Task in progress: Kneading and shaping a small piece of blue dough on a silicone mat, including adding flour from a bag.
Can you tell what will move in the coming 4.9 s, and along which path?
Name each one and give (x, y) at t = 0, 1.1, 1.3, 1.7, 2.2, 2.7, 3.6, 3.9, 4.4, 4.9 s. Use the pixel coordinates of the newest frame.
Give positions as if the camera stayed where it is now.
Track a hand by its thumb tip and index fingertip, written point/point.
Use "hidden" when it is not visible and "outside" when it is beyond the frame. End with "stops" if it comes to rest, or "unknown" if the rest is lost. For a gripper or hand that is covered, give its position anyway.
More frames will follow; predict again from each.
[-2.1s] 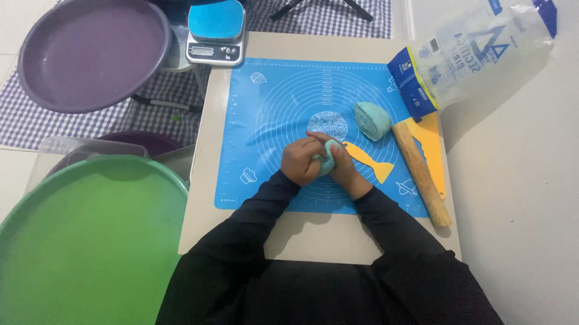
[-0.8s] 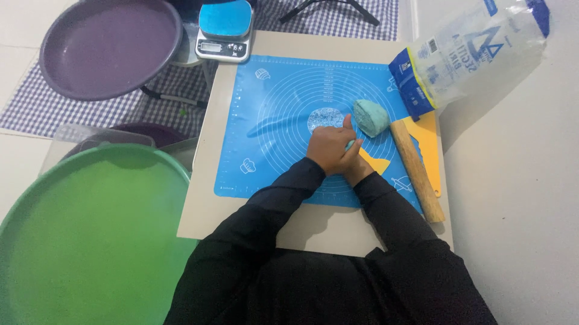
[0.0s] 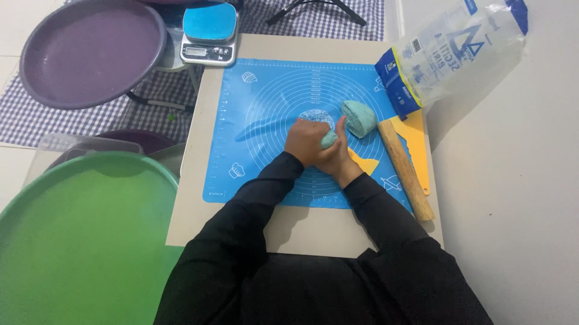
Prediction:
small piece of light blue dough: (327, 140) (310, 156) (312, 145) (303, 143) (309, 152) (313, 145) (331, 128) (288, 123) (293, 127) (315, 139)
left hand: (340, 143)/(327, 136) (300, 140)/(305, 155) (303, 136)/(310, 138) (315, 145)/(298, 124) (322, 152)/(314, 144) (313, 151)/(302, 122) (344, 174)/(321, 128) (302, 125)/(278, 104) (298, 124)/(298, 120) (325, 150)/(303, 115)
right hand: (345, 101)/(309, 128) (316, 140)/(313, 151) (327, 134)/(322, 141) (321, 144)/(314, 144) (331, 145)/(315, 126) (328, 144)/(303, 120) (368, 132)/(332, 112) (330, 141)/(304, 116) (281, 161)/(280, 147) (338, 122)/(327, 136)

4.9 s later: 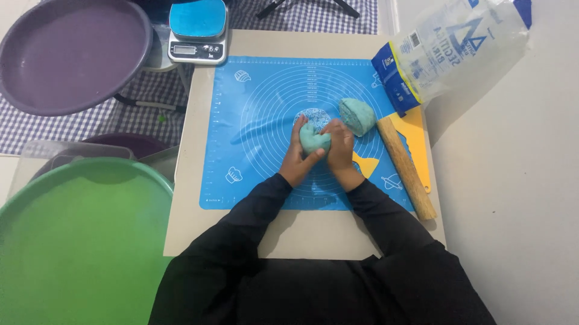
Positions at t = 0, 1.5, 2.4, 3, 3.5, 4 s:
small piece of light blue dough: (314, 139) (306, 154) (307, 161) (310, 131) (293, 130) (306, 131)
left hand: (324, 150)/(301, 115) (308, 140)/(309, 145) (299, 154)/(276, 116) (328, 150)/(299, 121) (296, 127)/(291, 110) (317, 153)/(302, 106)
right hand: (337, 120)/(326, 135) (325, 144)/(314, 139) (315, 138)/(300, 149) (346, 130)/(312, 113) (296, 139)/(309, 111) (311, 131)/(311, 120)

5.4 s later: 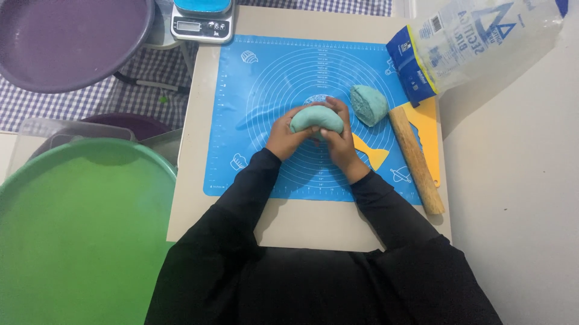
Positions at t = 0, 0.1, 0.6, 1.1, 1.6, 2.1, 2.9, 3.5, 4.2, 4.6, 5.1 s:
small piece of light blue dough: (317, 118) (315, 119) (311, 129) (308, 126) (310, 126) (314, 112) (316, 131) (326, 133) (319, 133) (322, 136) (320, 119)
left hand: (327, 130)/(319, 106) (314, 125)/(314, 102) (325, 138)/(316, 115) (316, 126)/(309, 110) (316, 116)/(317, 107) (322, 117)/(311, 91) (323, 132)/(311, 135) (331, 139)/(322, 123) (328, 137)/(316, 126) (326, 146)/(319, 127) (330, 131)/(315, 121)
right hand: (324, 128)/(330, 96) (331, 129)/(333, 95) (311, 135)/(307, 132) (302, 126)/(311, 129) (310, 113)/(312, 123) (326, 111)/(318, 113) (330, 100)/(323, 107) (338, 97)/(333, 101) (340, 96)/(333, 102) (339, 99)/(330, 105) (333, 101)/(326, 106)

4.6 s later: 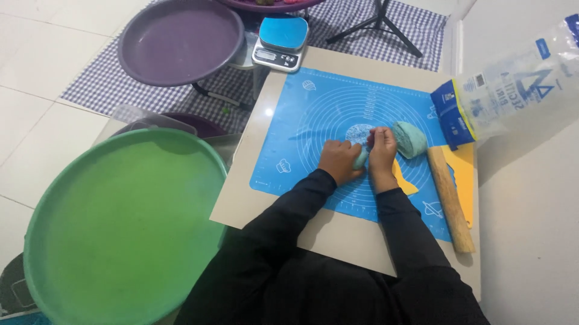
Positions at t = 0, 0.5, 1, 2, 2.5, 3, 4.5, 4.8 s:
small piece of light blue dough: (359, 158) (360, 142) (358, 154) (357, 143) (348, 159) (341, 133) (360, 151) (353, 154)
left hand: (361, 168)/(358, 149) (368, 153)/(355, 144) (358, 164)/(363, 142) (364, 153)/(356, 135) (359, 165)/(362, 146) (352, 136)/(340, 128) (362, 142)/(352, 126) (350, 136)/(345, 120)
right hand: (380, 127)/(372, 131) (376, 127)/(368, 131) (376, 126)/(371, 129) (377, 126)/(371, 129) (375, 126)/(370, 129) (376, 126)/(370, 130) (359, 153)/(343, 133) (369, 133)/(349, 140)

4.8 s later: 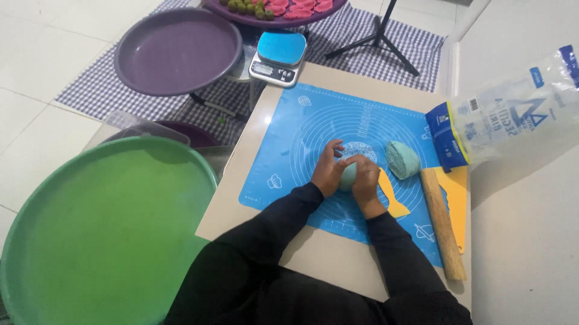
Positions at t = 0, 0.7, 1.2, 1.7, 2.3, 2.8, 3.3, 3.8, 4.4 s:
small piece of light blue dough: (347, 176) (345, 173) (358, 176) (345, 190) (349, 194) (348, 193) (346, 193) (337, 183) (338, 168)
left hand: (345, 158)/(341, 141) (350, 156)/(352, 154) (379, 191)/(372, 173) (358, 188)/(348, 188) (354, 197)/(343, 197) (349, 200)/(361, 180) (352, 200)/(347, 187) (347, 180)/(341, 179) (333, 170)/(314, 135)
right hand: (364, 156)/(344, 161) (338, 177)/(342, 173) (376, 164)/(347, 155) (346, 168)/(336, 166) (364, 148)/(354, 148) (374, 149)/(369, 148) (372, 151)/(367, 149) (368, 151)/(362, 151) (331, 160)/(332, 158)

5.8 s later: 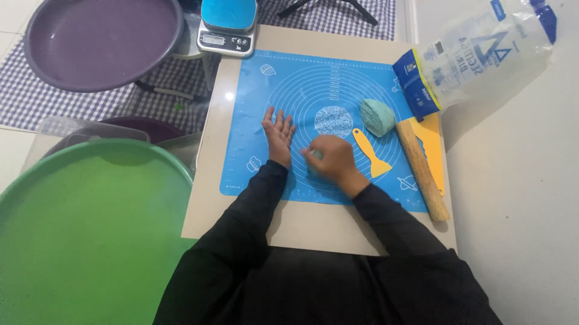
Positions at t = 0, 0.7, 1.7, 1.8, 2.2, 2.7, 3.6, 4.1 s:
small piece of light blue dough: (318, 155) (323, 153) (319, 141) (320, 149) (318, 177) (315, 175) (331, 139) (311, 151)
left hand: (259, 121)/(270, 106) (266, 118)/(279, 106) (271, 120)/(286, 108) stops
right hand: (302, 151)/(309, 149) (316, 142)/(336, 149) (301, 147)/(318, 133) (307, 166)/(315, 135) (305, 163)/(321, 164) (297, 179)/(306, 160) (334, 124)/(339, 122) (294, 144)/(312, 153)

